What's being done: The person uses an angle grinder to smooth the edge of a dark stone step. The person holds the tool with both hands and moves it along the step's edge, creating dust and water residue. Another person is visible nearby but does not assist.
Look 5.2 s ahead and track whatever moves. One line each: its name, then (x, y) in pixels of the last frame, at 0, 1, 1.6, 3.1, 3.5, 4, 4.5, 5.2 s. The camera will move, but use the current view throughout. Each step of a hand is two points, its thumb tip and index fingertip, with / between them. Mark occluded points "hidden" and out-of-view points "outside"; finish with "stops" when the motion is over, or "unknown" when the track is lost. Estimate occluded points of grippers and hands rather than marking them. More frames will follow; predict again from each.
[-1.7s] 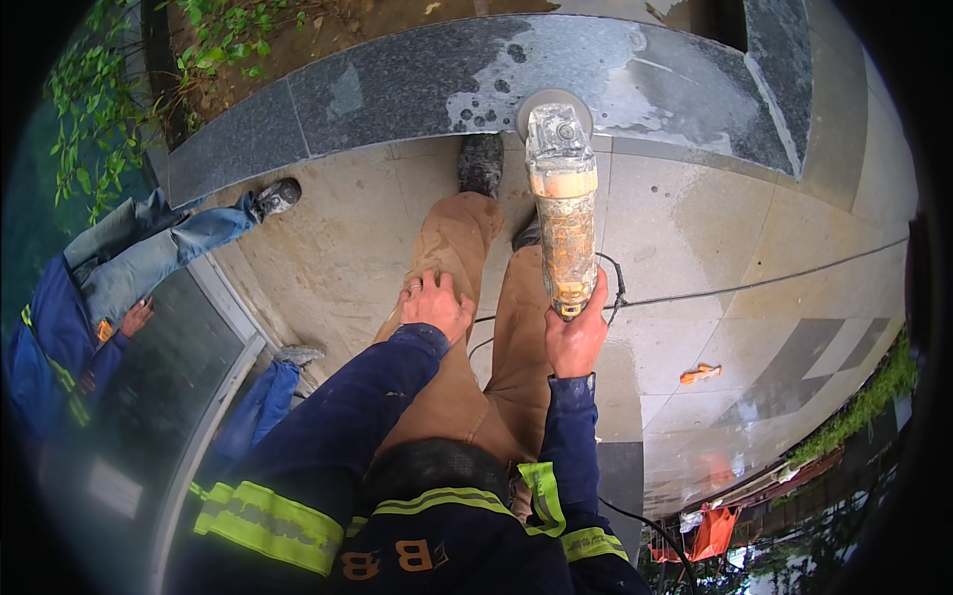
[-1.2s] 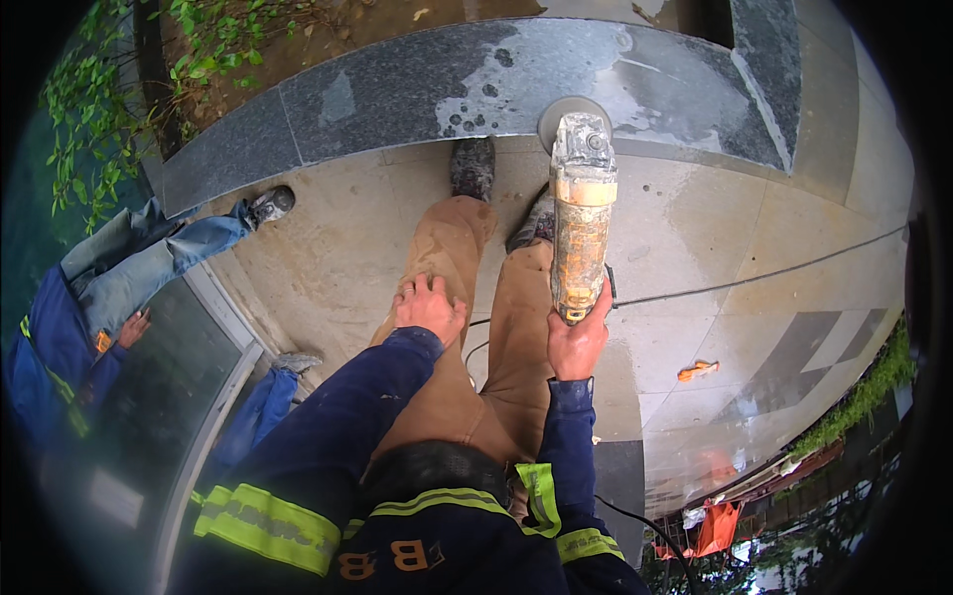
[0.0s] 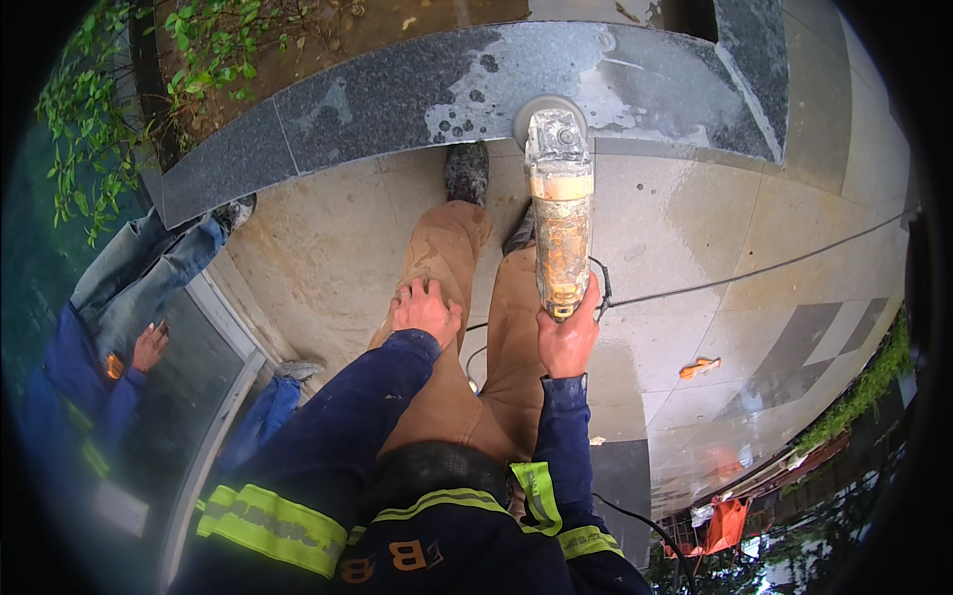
dusty yellow corded angle grinder: (561, 208) (550, 211) (578, 199) (580, 193) (574, 195) (575, 199) (587, 196) (573, 197)
right hand: (546, 314)/(588, 272) (542, 314)/(584, 273) (553, 303)/(597, 263) (562, 298)/(605, 257) (559, 301)/(602, 259) (559, 303)/(601, 260) (570, 303)/(613, 259) (568, 304)/(607, 258)

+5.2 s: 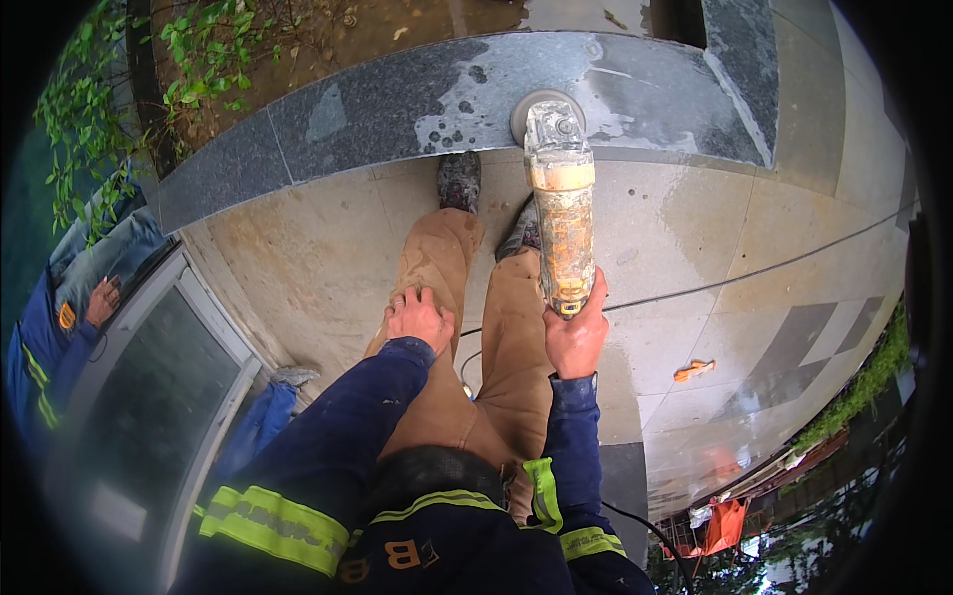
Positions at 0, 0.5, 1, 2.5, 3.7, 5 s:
dusty yellow corded angle grinder: (563, 204) (569, 201) (573, 192) (584, 191) (579, 193) (548, 245)
right hand: (558, 310)/(597, 264) (562, 307)/(602, 263) (562, 301)/(601, 255) (571, 296)/(614, 254) (571, 301)/(612, 256) (536, 341)/(577, 302)

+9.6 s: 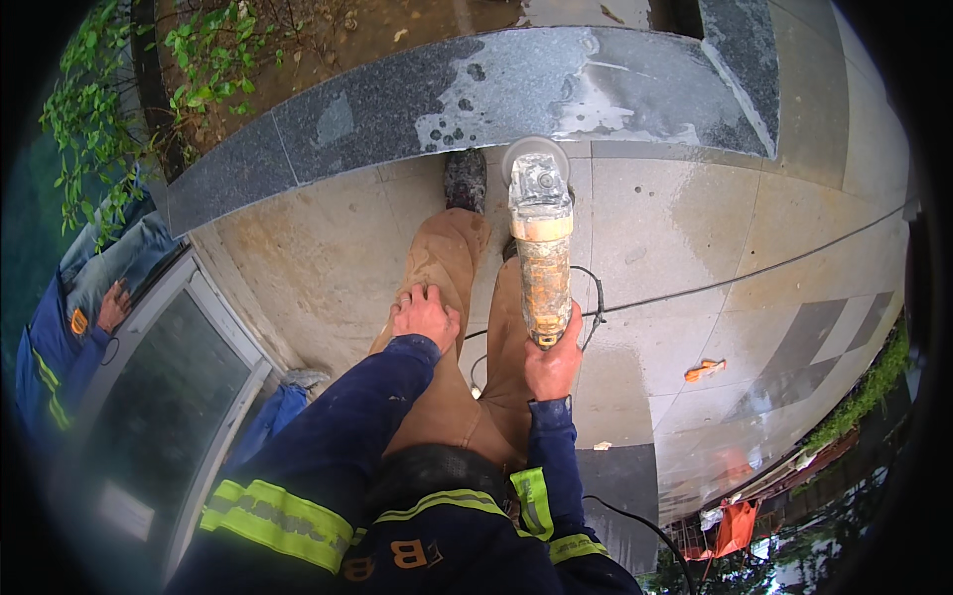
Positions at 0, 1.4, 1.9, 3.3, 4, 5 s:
dusty yellow corded angle grinder: (543, 242) (571, 223) (568, 235) (583, 230) (613, 228) (600, 237)
left hand: (446, 312)/(432, 297) (602, 247)/(558, 221) (597, 259)/(555, 235) (607, 256)/(561, 226) (636, 256)/(592, 227) (629, 261)/(587, 233)
right hand: (536, 337)/(575, 297) (551, 323)/(596, 287) (551, 335)/(593, 297) (550, 323)/(598, 291) (574, 320)/(621, 290) (580, 327)/(624, 295)

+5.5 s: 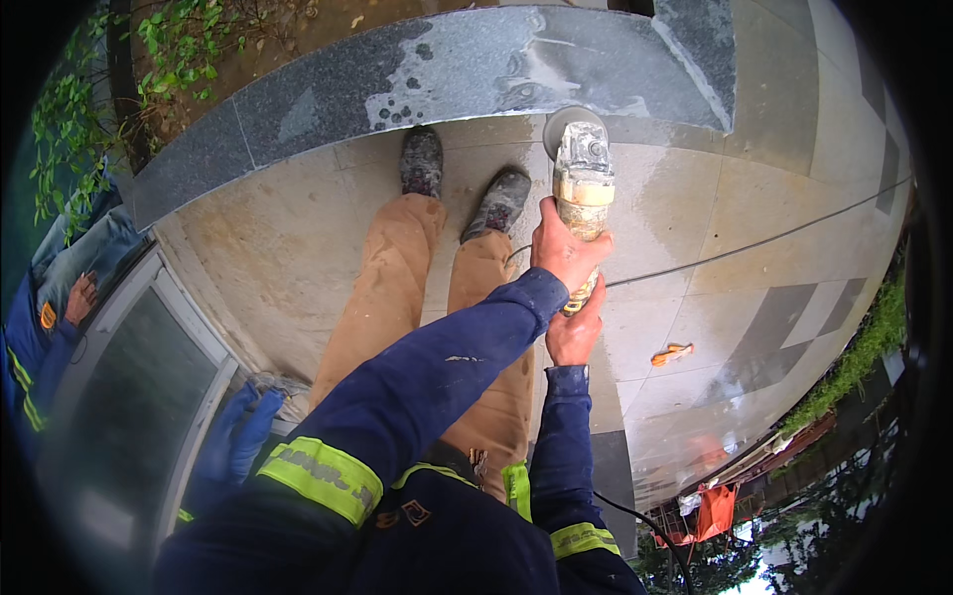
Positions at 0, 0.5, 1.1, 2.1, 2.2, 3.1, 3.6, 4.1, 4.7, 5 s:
dusty yellow corded angle grinder: (582, 211) (560, 210) (573, 208) (562, 211) (561, 214) (547, 207) (532, 213) (525, 209) (516, 217) (511, 217)
left hand: (604, 234)/(561, 206) (587, 233)/(545, 208) (599, 233)/(555, 204) (590, 235)/(549, 208) (590, 236)/(549, 209) (574, 231)/(530, 205) (563, 233)/(520, 211) (553, 232)/(511, 205) (546, 237)/(503, 211) (542, 235)/(503, 212)
right hand: (553, 299)/(599, 272) (539, 301)/(584, 268) (547, 297)/(590, 268) (538, 305)/(582, 271) (539, 305)/(583, 272) (526, 303)/(571, 268) (521, 305)/(564, 270) (513, 305)/(556, 267) (505, 310)/(549, 273) (503, 311)/(544, 273)

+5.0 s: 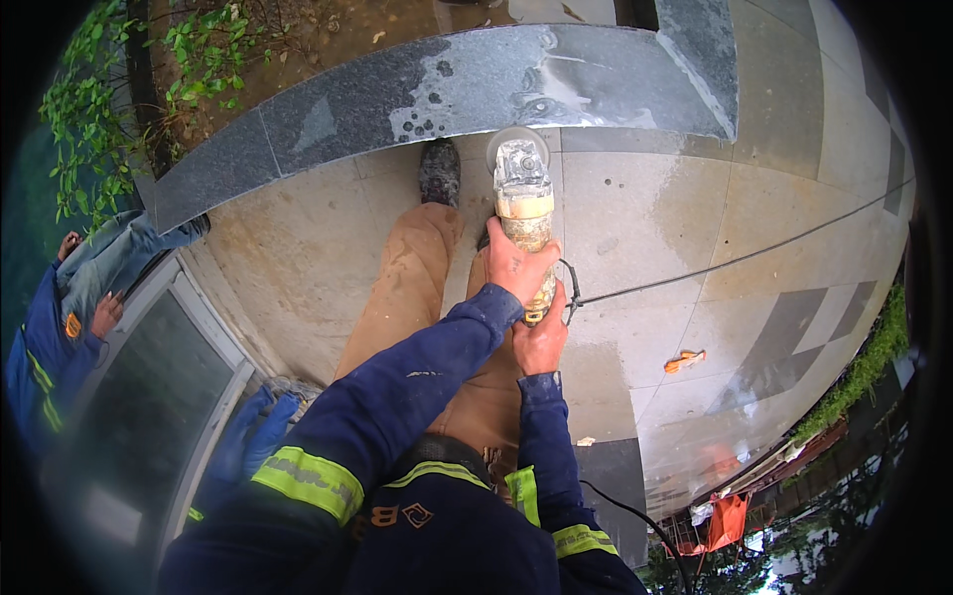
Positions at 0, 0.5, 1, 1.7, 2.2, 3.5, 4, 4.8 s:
dusty yellow corded angle grinder: (526, 225) (520, 220) (524, 222) (532, 215) (531, 218) (541, 219) (547, 212) (535, 222)

